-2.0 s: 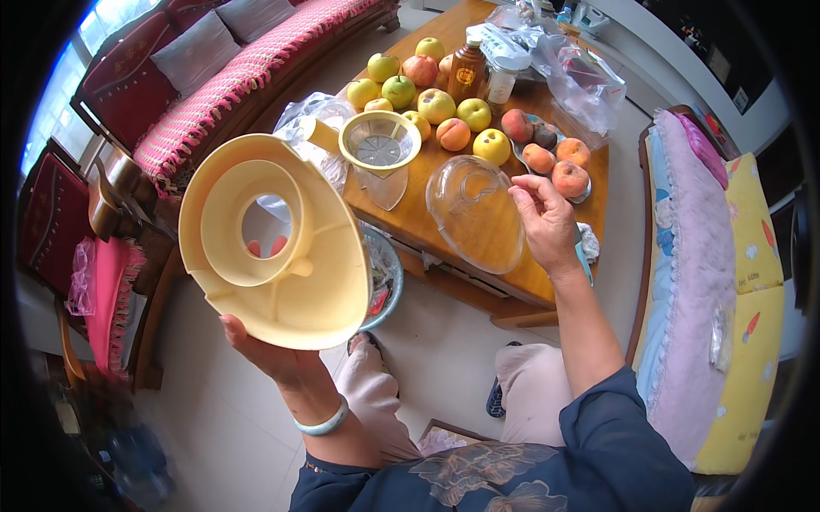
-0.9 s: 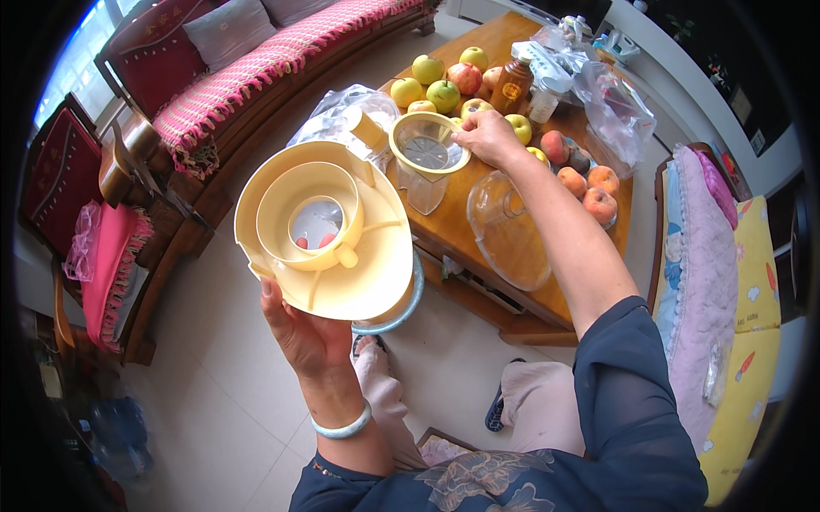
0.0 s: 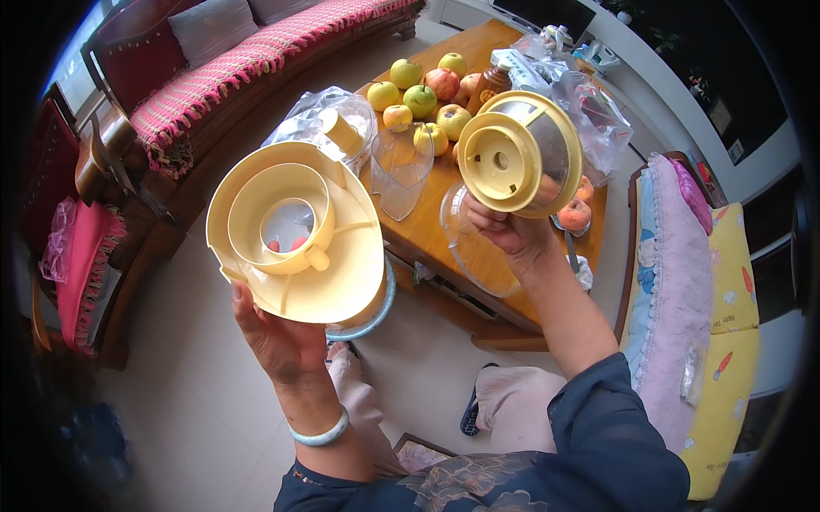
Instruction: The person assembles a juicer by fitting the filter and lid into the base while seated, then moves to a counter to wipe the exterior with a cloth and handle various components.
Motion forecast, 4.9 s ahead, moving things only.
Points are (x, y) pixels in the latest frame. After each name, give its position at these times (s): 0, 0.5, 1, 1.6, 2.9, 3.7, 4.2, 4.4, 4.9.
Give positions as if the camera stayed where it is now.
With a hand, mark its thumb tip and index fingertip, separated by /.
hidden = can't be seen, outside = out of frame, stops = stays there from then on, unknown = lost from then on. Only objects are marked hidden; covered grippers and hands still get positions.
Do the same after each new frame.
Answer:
yellow juicer housing bowl: (299, 236) (303, 233) (323, 235) (391, 265) (379, 251) (368, 241) (373, 240) (374, 243) (364, 241)
yellow-rimmed mesh filter basket: (518, 155) (543, 253) (510, 334) (395, 211) (372, 209) (354, 205) (360, 207) (360, 208) (344, 208)
left hand: (237, 287)/(251, 238) (240, 286)/(250, 240) (263, 289)/(291, 233) (341, 284)/(357, 237) (330, 284)/(351, 234) (294, 274)/(321, 228) (302, 273)/(327, 228) (302, 277)/(326, 233) (284, 279)/(310, 237)
right hand: (505, 160)/(481, 166) (516, 252)/(479, 261) (535, 306)/(532, 301) (435, 177)/(438, 182) (416, 267)/(415, 249) (490, 195)/(486, 169) (484, 253)/(446, 230) (474, 262)/(444, 235) (462, 271)/(435, 235)

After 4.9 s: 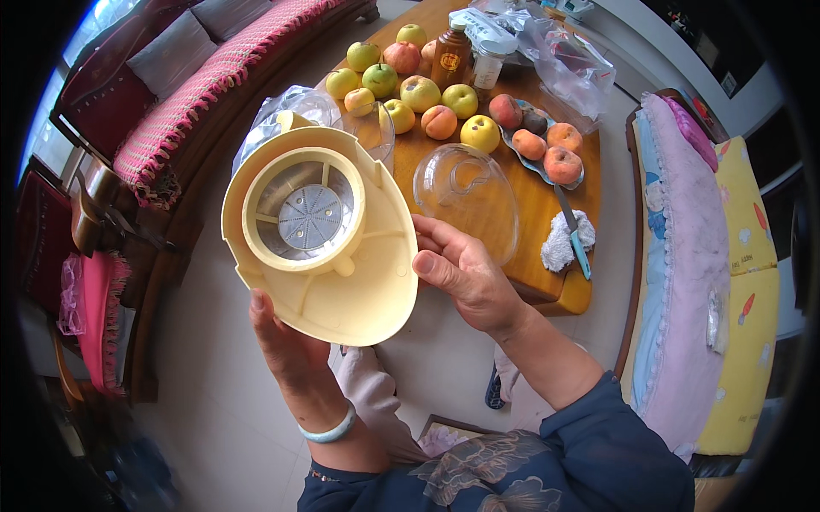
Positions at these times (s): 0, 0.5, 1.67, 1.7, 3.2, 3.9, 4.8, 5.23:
yellow juicer housing bowl: (320, 241) (297, 235) hidden hidden (406, 243) (406, 238) (423, 239) (419, 243)
yellow-rimmed mesh filter basket: (304, 210) (273, 215) hidden hidden (401, 204) (397, 197) (429, 203) (427, 209)
clear plastic juicer lid: (466, 201) (466, 201) (456, 207) (456, 206) (311, 253) (373, 231) (393, 242) (373, 248)
left hand: (250, 292)/(276, 245) (243, 293)/(260, 253) unknown
right hand: (420, 255)/(397, 219) (521, 213)/(514, 204) (461, 184)/(472, 190) (463, 181)/(473, 188) (399, 168)/(430, 176) (451, 124)/(447, 108) (517, 166)/(470, 156) (533, 167)/(471, 144)

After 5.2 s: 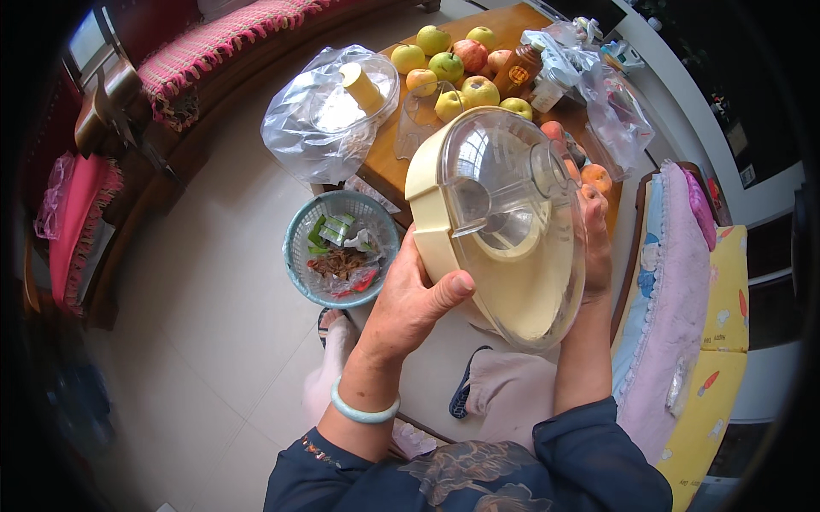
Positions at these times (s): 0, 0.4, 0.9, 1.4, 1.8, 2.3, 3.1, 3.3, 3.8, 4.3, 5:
yellow juicer housing bowl: (484, 234) (494, 243) (495, 242) (492, 236) (489, 234) (459, 234) (466, 226) (462, 226) (511, 242) (510, 234) (507, 234)
yellow-rimmed mesh filter basket: (502, 205) (495, 200) (498, 197) (492, 194) (490, 196) (452, 191) (460, 183) (457, 182) (508, 200) stops
clear plastic juicer lid: (510, 223) (495, 226) (493, 230) (487, 228) (487, 226) (447, 230) (459, 215) (455, 220) (508, 229) (530, 218) (523, 217)
left hand: (473, 277)/(454, 215) (435, 262)/(431, 213) (395, 240)/(436, 209) (362, 247)/(424, 216) (379, 244)/(428, 216) (372, 253)/(405, 205) (378, 242)/(416, 210) (373, 237)/(412, 205) (443, 238)/(472, 217) (462, 240)/(481, 217) (471, 243)/(479, 209)
right hand: (608, 198)/(546, 158) (591, 202)/(538, 170) (592, 205)/(544, 173) (599, 213)/(546, 174) (595, 212)/(545, 174) (590, 229)/(561, 191) (596, 197)/(548, 179) (596, 194)/(558, 183) (570, 205)/(558, 181) (573, 179)/(583, 190) (560, 179)/(574, 187)

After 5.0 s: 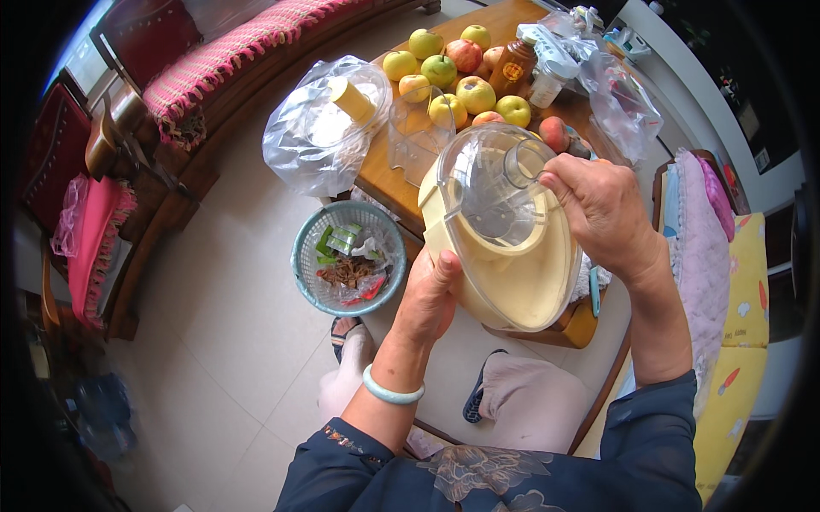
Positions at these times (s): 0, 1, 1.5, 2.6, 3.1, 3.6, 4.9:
yellow juicer housing bowl: (495, 241) (488, 239) (496, 241) (522, 251) (517, 255) (514, 255) (289, 304)
yellow-rimmed mesh filter basket: (500, 205) (486, 194) (494, 201) (518, 215) (514, 221) (510, 221) (256, 272)
clear plastic juicer lid: (509, 223) (482, 218) (494, 225) (520, 239) (514, 243) (511, 244) (258, 287)
left hand: (449, 254)/(469, 215) (395, 248)/(438, 207) (414, 257)/(443, 220) (473, 264)/(463, 213) (490, 273)/(464, 212) (483, 273)/(464, 217) (194, 334)/(234, 282)
right hand: (547, 180)/(563, 187) (615, 142)/(617, 111) (598, 233)/(537, 203) (607, 259)/(555, 222) (599, 267)/(553, 222) (602, 268)/(550, 219) (538, 396)/(542, 386)

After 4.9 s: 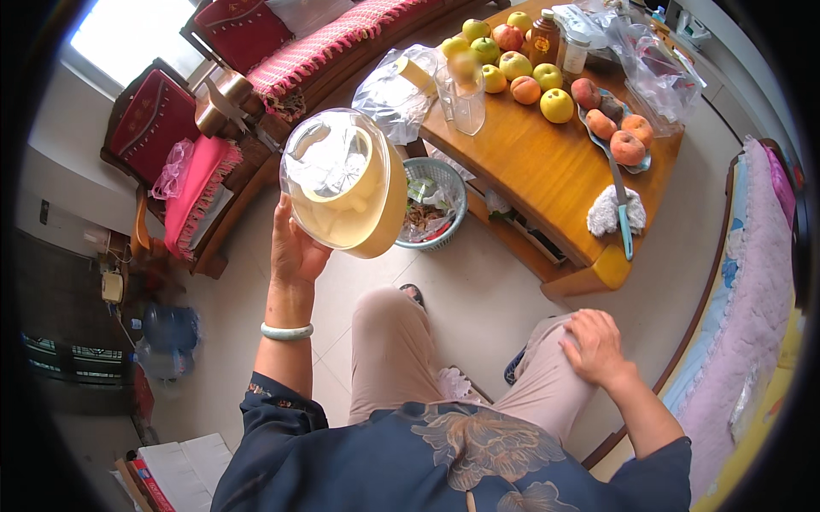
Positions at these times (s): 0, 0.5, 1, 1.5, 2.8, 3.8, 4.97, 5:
yellow juicer housing bowl: (352, 192) (361, 147) (332, 183) (321, 160) (265, 220) (110, 299) (110, 374) (109, 374)
yellow-rimmed mesh filter basket: (333, 166) (341, 126) (317, 154) (304, 145) (252, 194) (107, 295) (107, 381) (107, 380)
clear plastic juicer lid: (333, 177) (330, 136) (301, 158) (293, 159) (236, 201) (107, 303) (107, 383) (107, 382)
knife with light blue handle: (623, 211) (623, 211) (623, 211) (630, 225) (569, 198) hidden hidden hidden
small white cloth: (615, 212) (615, 212) (615, 212) (615, 212) (625, 196) (343, 187) (120, 264) (120, 267)
left hand: (282, 193)/(318, 178) (290, 139)/(328, 144) (263, 162)/(302, 176) (222, 167)/(281, 181) (184, 215)/(231, 221) (85, 332)/(119, 316) (102, 402)/(109, 392) (101, 400)/(108, 390)
right hand: (567, 339)/(573, 329) (586, 348)/(581, 336) (576, 356)/(574, 354) (635, 283)/(648, 259) (593, 234)/(608, 222) (383, 184)/(389, 181) (138, 256)/(142, 256) (137, 261)/(142, 261)

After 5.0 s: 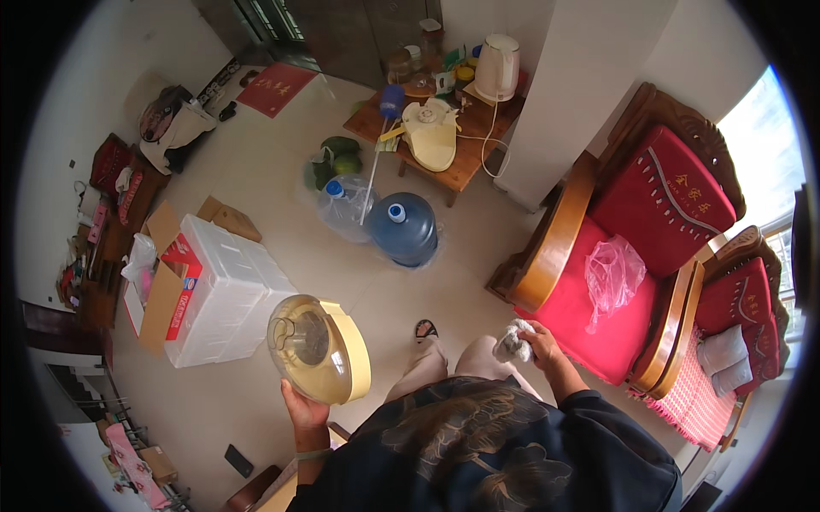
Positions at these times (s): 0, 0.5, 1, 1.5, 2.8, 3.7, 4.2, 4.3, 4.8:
yellow juicer housing bowl: (328, 352) (330, 237) (351, 197) (342, 192) (351, 202) (349, 193) (345, 196) hidden hidden
yellow-rimmed mesh filter basket: (309, 339) (315, 223) (339, 188) (332, 184) (341, 195) (339, 186) (335, 189) hidden hidden
clear plastic juicer lid: (307, 348) (310, 231) (333, 193) (328, 189) (337, 200) (336, 191) (333, 194) hidden hidden
small white cloth: (514, 342) (483, 215) hidden hidden (444, 134) (418, 136) (447, 137) (446, 125) (440, 131)
left hand: (280, 378)/(297, 354) (280, 243)/(303, 231) (304, 195)/(326, 202) (296, 190)/(319, 199) (305, 204)/(329, 210) (305, 194)/(330, 201) (301, 197)/(327, 205) unknown
right hand: (518, 332)/(516, 323) (486, 209)/(484, 213) (437, 118)/(430, 113) (435, 120)/(434, 119) (448, 127)/(449, 128) (422, 133)/(420, 135) (455, 137)/(455, 138) (454, 123)/(455, 124) (447, 138)/(450, 127)

